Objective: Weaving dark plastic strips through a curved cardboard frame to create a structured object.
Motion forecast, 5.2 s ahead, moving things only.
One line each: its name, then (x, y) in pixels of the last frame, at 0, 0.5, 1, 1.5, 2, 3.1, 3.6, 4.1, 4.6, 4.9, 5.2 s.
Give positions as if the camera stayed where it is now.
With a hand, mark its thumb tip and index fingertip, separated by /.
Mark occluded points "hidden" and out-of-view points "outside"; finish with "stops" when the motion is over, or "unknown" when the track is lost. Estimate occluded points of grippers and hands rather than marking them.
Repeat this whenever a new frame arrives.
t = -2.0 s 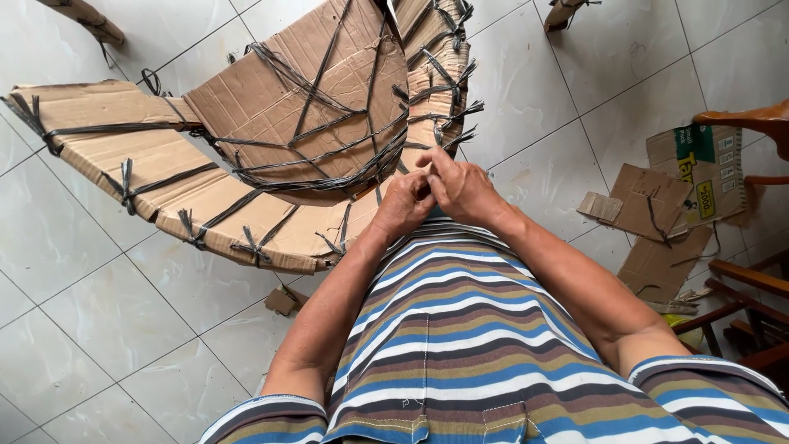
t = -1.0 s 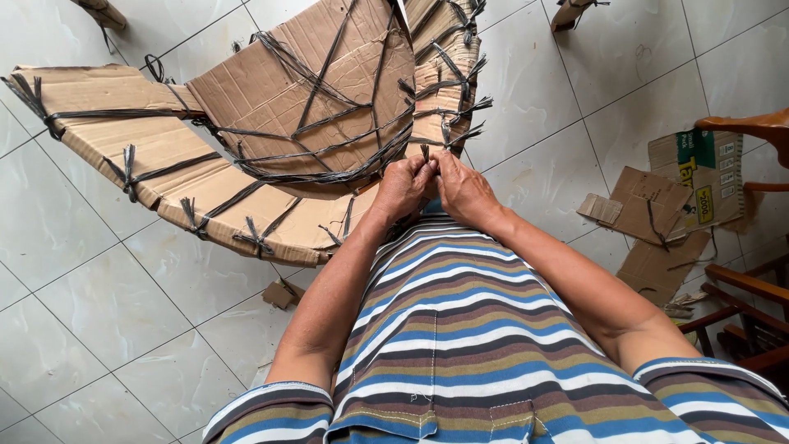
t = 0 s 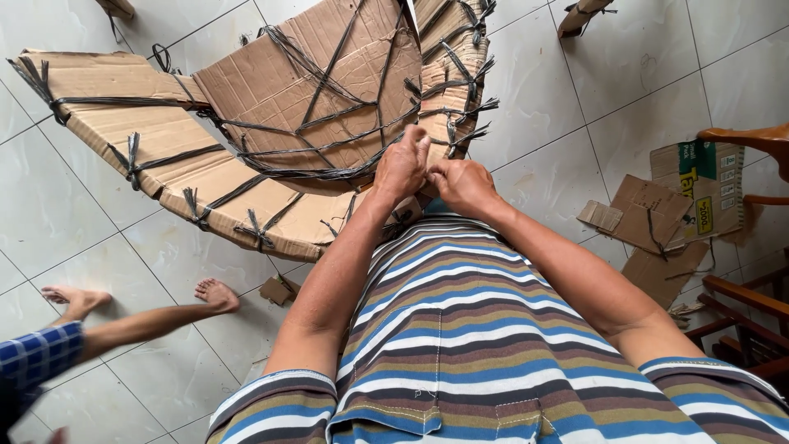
dark plastic strip: (429, 173) (430, 176) (433, 179) (459, 189) (435, 157) (430, 159) (429, 168) (433, 171) (434, 172) (433, 169) (443, 177)
left hand: (426, 143)/(425, 145) (432, 183)/(426, 182) (415, 180)/(408, 187) (438, 166)/(442, 178) (448, 174)/(446, 177) (435, 182)/(421, 158) (433, 182)/(421, 155) (430, 180)/(430, 155) (437, 181)/(433, 177) (434, 180)/(431, 182) (424, 182)/(421, 183)
right hand: (434, 177)/(436, 180) (437, 174)/(433, 177) (466, 184)/(463, 194) (491, 201)/(488, 209) (446, 150)/(444, 155) (436, 167)/(437, 167) (438, 176)/(434, 170) (439, 175)/(441, 178) (440, 172)/(438, 178) (440, 173)/(440, 176) (458, 171)/(462, 177)

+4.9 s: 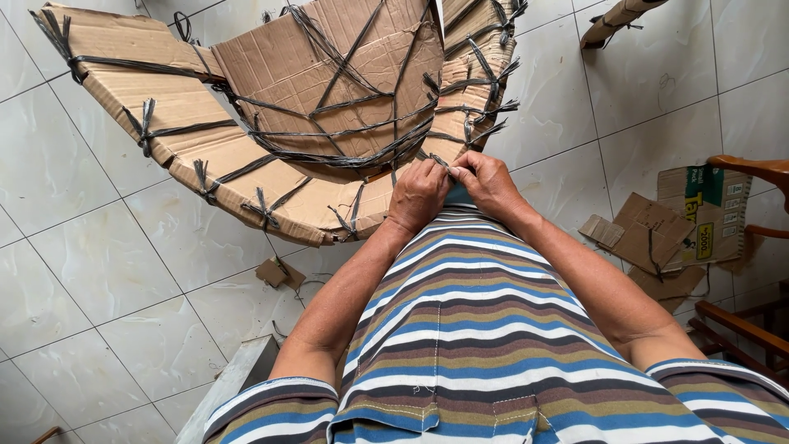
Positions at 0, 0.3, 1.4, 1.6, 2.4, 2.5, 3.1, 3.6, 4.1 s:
dark plastic strip: hidden hidden hidden hidden (371, 162) (373, 166) (335, 132) (326, 46) (298, 132)
left hand: (444, 176)/(441, 177) (434, 177)/(430, 177) (269, 195)/(230, 207) (266, 200)/(231, 212) (258, 198)/(218, 212) (258, 198)/(219, 213) (258, 193)/(219, 208) (264, 192)/(227, 205) (286, 153)/(317, 146)
right hand: (451, 169)/(451, 172) (469, 169)/(472, 176) (531, 110)/(527, 102) (456, 55)/(446, 45) (394, 156)/(386, 149) (395, 159)/(389, 149) (353, 130)/(363, 132) (346, 47)/(347, 58) (321, 126)/(323, 133)

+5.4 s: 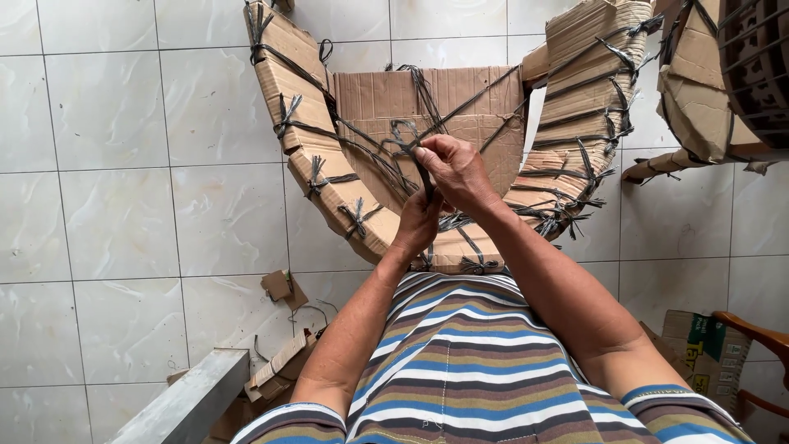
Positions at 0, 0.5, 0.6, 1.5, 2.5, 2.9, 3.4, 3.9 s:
dark plastic strip: (419, 163) (424, 148) (411, 159) (443, 178) (493, 219) (466, 197) (421, 199) (455, 180)
left hand: (445, 185)/(454, 199) (409, 167)/(407, 157) (398, 147)/(424, 146) (288, 131)/(314, 143) (329, 182)/(335, 176) (281, 213)/(279, 219) (221, 226)/(219, 230) (238, 234)/(237, 236)
right hand: (416, 149)/(413, 151) (437, 160)/(428, 157) (430, 180)/(423, 180) (584, 212)/(574, 225) (656, 242)/(649, 256) (639, 166)/(633, 192) (589, 156)/(589, 161) (642, 115)/(642, 112)

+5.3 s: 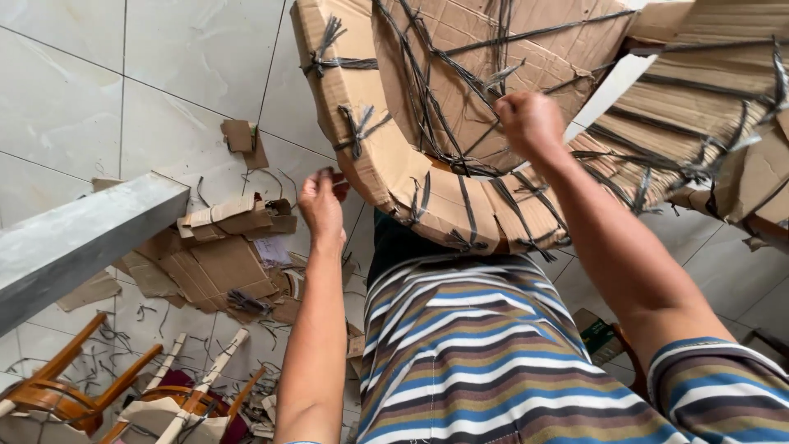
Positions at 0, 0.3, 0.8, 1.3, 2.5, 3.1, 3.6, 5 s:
dark plastic strip: (493, 101) (492, 158) (495, 136) (420, 129) (390, 178) (378, 173) (377, 179) (377, 191)
left hand: (329, 171)/(331, 169) (353, 174)/(356, 176) (372, 178)/(373, 182) (323, 201)/(327, 209) (388, 174)/(390, 183) (375, 174)/(379, 178) (386, 184)/(390, 189) (380, 200)/(369, 194)
right hand: (493, 107)/(491, 106) (428, 135)/(425, 138) (422, 143)/(422, 148) (454, 121)/(456, 134) (381, 186)/(382, 204) (408, 183)/(399, 167) (385, 178)/(376, 164) (380, 186)/(380, 184)

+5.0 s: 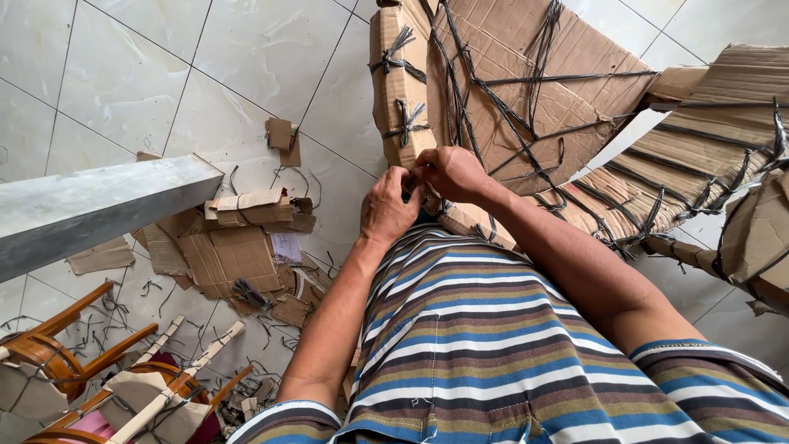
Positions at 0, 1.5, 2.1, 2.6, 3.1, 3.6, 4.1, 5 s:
dark plastic strip: (414, 176) (428, 165) (423, 159) (409, 153) (408, 146) (409, 145) (406, 143) (415, 160)
left hand: (416, 184)/(407, 177) (433, 171)/(431, 164) (429, 169)/(427, 170) (414, 158)/(412, 154) (416, 147)/(415, 153) (414, 167)/(400, 143) (413, 169)/(399, 144) (407, 174)/(409, 158)
right hand: (417, 173)/(417, 172) (439, 168)/(442, 172) (427, 162)/(421, 161) (421, 160)/(422, 160) (421, 161)/(423, 162) (419, 162)/(421, 160) (419, 164)/(416, 161) (417, 167)/(421, 174)

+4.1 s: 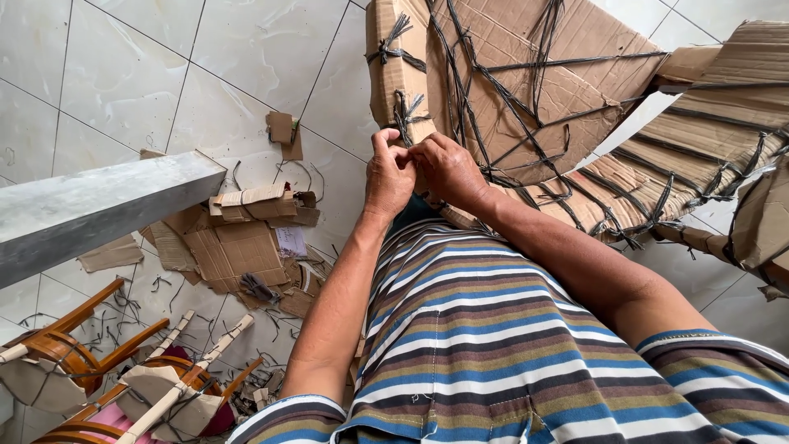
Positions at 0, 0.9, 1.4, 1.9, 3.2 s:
dark plastic strip: (404, 136) (414, 153) (417, 154) (416, 156) (423, 161)
left hand: (412, 163)/(397, 137) (405, 168)/(408, 152) (414, 171)/(411, 167) (410, 172)/(410, 171) (408, 119)/(384, 114)
right hand: (418, 157)/(415, 155) (416, 160)/(421, 167) (417, 160)/(418, 167) (417, 158)/(421, 163) (584, 168)/(578, 171)

